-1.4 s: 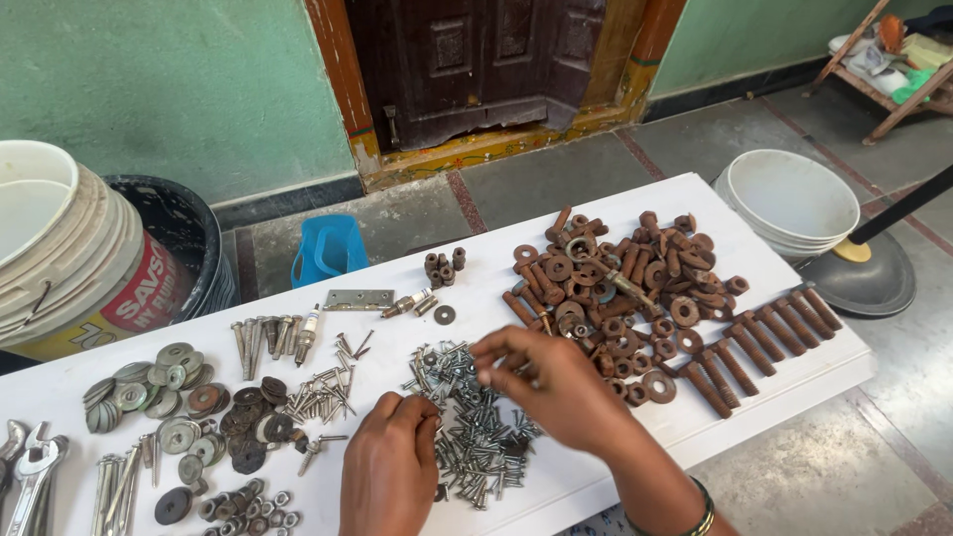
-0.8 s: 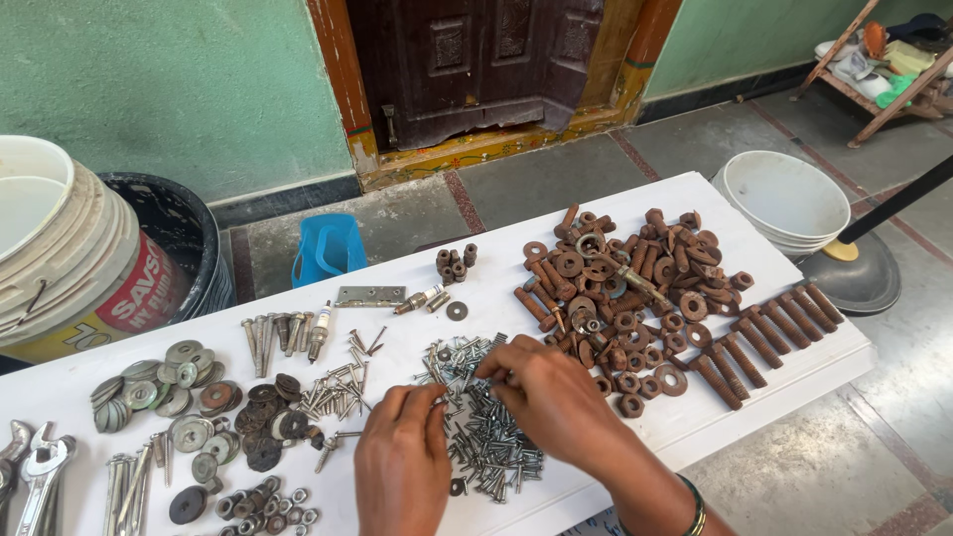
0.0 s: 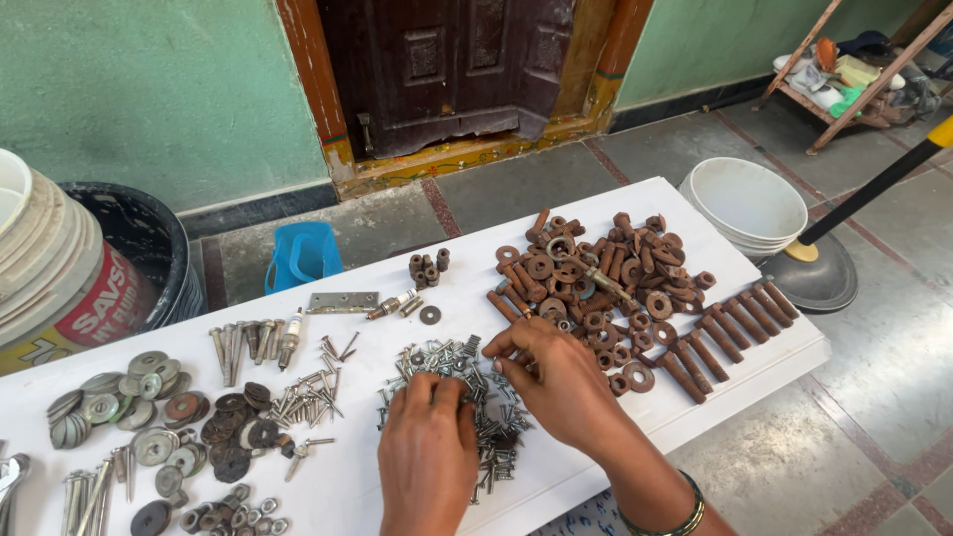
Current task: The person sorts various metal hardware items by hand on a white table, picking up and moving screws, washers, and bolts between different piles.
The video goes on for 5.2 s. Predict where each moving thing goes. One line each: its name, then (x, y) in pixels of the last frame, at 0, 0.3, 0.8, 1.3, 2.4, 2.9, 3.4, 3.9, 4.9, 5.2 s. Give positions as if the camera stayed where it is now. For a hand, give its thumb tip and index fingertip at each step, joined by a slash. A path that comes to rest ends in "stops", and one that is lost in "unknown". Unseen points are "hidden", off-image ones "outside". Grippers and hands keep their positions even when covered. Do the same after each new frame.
small silver screw with washer head: hidden hidden (363, 378) hidden (455, 366) (462, 378) (492, 338) hidden hidden hidden
left hand: (465, 410)/(459, 388) (434, 389)/(424, 382) (347, 379)/(359, 365) (380, 373)/(385, 371) (450, 383)/(452, 369) (451, 392)/(449, 383) (404, 397)/(402, 385) (431, 388)/(420, 380) (436, 381)/(427, 365) (421, 395)/(412, 374)
right hand: (502, 367)/(495, 354) (496, 363)/(488, 350) (470, 364)/(468, 353) (460, 377)/(465, 363) (468, 372)/(451, 354) (471, 382)/(464, 366) (509, 333)/(490, 330) (492, 343)/(479, 345) (455, 375)/(450, 359) (444, 388)/(440, 371)

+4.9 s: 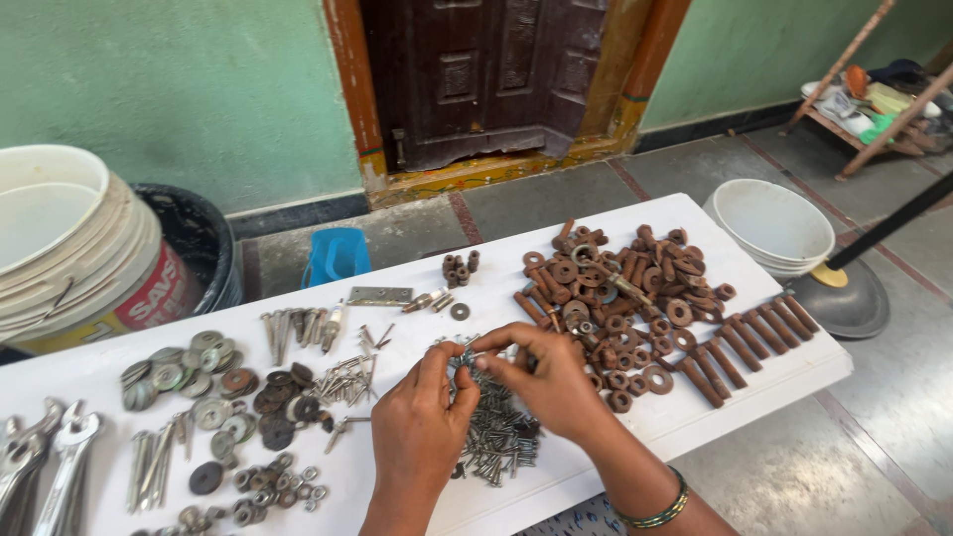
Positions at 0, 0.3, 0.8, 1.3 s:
small bluish silver screw: (463, 359) (454, 370) (366, 444) (198, 519)
left hand: (463, 370)/(456, 355) (451, 381)/(443, 361) (447, 409)/(440, 385) (386, 437)/(367, 400)
right hand: (481, 366)/(476, 352) (471, 377)/(467, 362) (398, 441)/(395, 436) (206, 535)/(220, 529)

